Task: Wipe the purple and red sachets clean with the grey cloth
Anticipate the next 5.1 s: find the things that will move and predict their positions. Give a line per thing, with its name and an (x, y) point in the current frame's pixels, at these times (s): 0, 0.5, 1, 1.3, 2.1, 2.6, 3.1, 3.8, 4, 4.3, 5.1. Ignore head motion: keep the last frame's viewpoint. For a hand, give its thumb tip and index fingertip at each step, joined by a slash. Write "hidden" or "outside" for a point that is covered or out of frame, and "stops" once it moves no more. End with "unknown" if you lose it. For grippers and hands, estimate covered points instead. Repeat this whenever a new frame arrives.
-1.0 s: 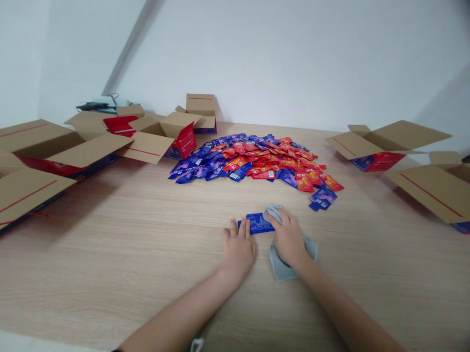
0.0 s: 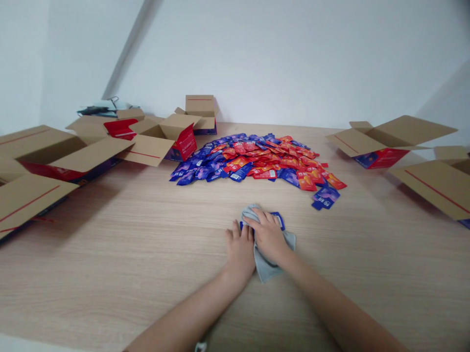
grey cloth: (267, 249) (294, 255) (291, 240) (269, 248) (305, 251) (264, 231) (283, 244) (271, 235) (270, 247) (290, 247) (288, 255)
purple sachet: (267, 220) (263, 224) (263, 223) (268, 221) (263, 223) (254, 224) (259, 224) (257, 224) (271, 220) (261, 226) (264, 220)
right hand: (255, 229)/(243, 219) (286, 235)/(271, 218) (288, 212)/(275, 198) (251, 228)/(242, 218) (297, 231)/(283, 215) (260, 217)/(247, 203) (272, 227)/(260, 214) (265, 220)/(250, 205) (254, 230)/(243, 218) (277, 231)/(265, 215) (272, 240)/(257, 232)

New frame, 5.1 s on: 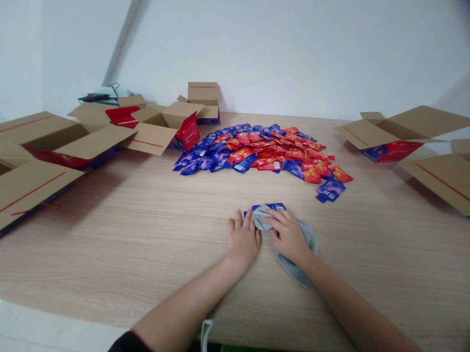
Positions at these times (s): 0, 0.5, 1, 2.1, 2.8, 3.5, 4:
grey cloth: (289, 244) (317, 245) (276, 231) (301, 237) (276, 238) (315, 244) (293, 246)
purple sachet: (267, 210) (266, 212) (254, 215) (267, 212) stops
right hand: (274, 230)/(260, 222) (303, 217)/(292, 213) (260, 215)/(254, 205) (297, 216)/(285, 203) (263, 226)/(251, 213) (306, 219)/(288, 207) (281, 227)/(262, 218)

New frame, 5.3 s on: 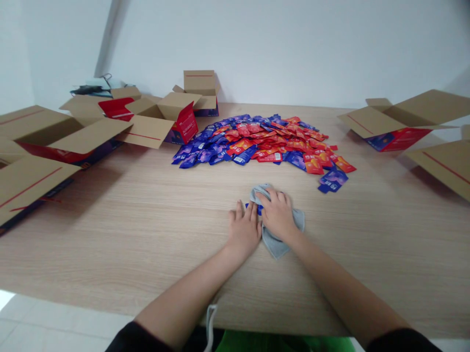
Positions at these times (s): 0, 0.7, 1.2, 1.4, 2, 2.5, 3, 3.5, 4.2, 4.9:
grey cloth: (276, 225) (310, 230) (275, 217) (275, 216) (289, 216) (278, 210) (283, 217) (289, 214) (288, 215) (268, 212)
purple sachet: (258, 208) (271, 205) (251, 206) (251, 206) (268, 205) (263, 205) (265, 205) (269, 204) (267, 205) (257, 204)
right hand: (264, 208)/(256, 195) (304, 210)/(299, 197) (261, 203)/(249, 194) (259, 205)/(250, 194) (279, 202)/(274, 187) (273, 195)/(261, 182) (272, 202)/(266, 188) (289, 194)/(279, 181) (276, 200)/(269, 190) (262, 195)/(251, 184)

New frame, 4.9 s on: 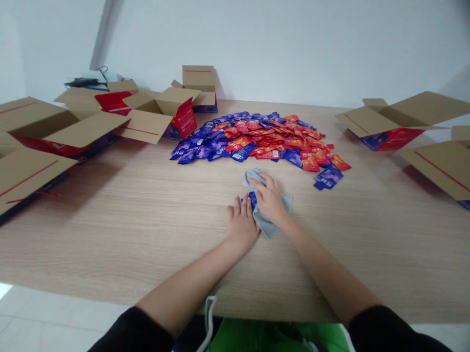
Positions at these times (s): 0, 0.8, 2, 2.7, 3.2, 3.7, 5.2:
grey cloth: (265, 207) (300, 223) (299, 216) (269, 207) (291, 213) (280, 206) (294, 205)
purple sachet: (254, 199) (272, 204) (272, 204) (271, 204) (271, 204) (268, 204) hidden
right hand: (260, 191)/(249, 180) (287, 205)/(281, 193) (291, 202)/(285, 186) (254, 198)/(247, 187) (283, 200)/(276, 187) (283, 189)/(272, 175) (291, 186)/(282, 172)

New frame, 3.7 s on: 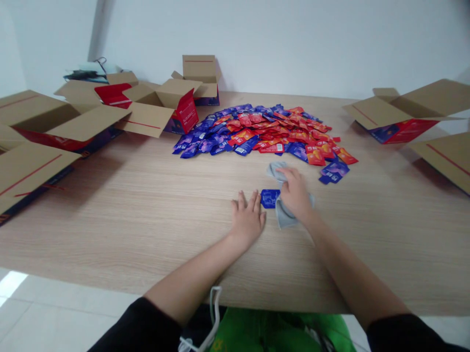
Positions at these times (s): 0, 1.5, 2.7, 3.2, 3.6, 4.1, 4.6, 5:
grey cloth: (285, 200) (298, 200) (303, 207) (281, 199) (272, 201) (283, 205) (308, 209) (273, 201)
purple sachet: (272, 198) hidden (278, 199) (268, 198) (267, 198) (267, 199) (264, 197) (263, 195)
right hand: (287, 183)/(276, 169) (297, 180)/(287, 165) (297, 194)/(288, 178) (279, 178)/(267, 166) (261, 191)/(252, 181) (272, 192)/(264, 181) (304, 193)/(293, 182) (269, 184)/(257, 174)

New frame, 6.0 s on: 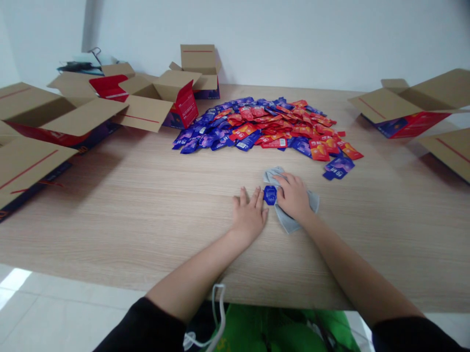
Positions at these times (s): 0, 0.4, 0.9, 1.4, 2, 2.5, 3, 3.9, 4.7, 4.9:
grey cloth: (289, 202) (313, 205) (274, 195) (275, 198) (306, 204) (282, 191) (278, 200) (283, 196) (308, 203) (306, 200)
purple sachet: (272, 195) (282, 196) hidden hidden hidden (270, 195) (270, 195) (269, 195) (281, 196) (281, 196)
right hand: (280, 188)/(273, 177) (307, 192)/(299, 177) (269, 183)/(257, 172) (262, 188)/(254, 179) (300, 190)/(292, 178) (282, 177)/(268, 165) (266, 189)/(259, 179) (279, 182)/(266, 170) (303, 189)/(295, 176) (305, 184)/(296, 171)

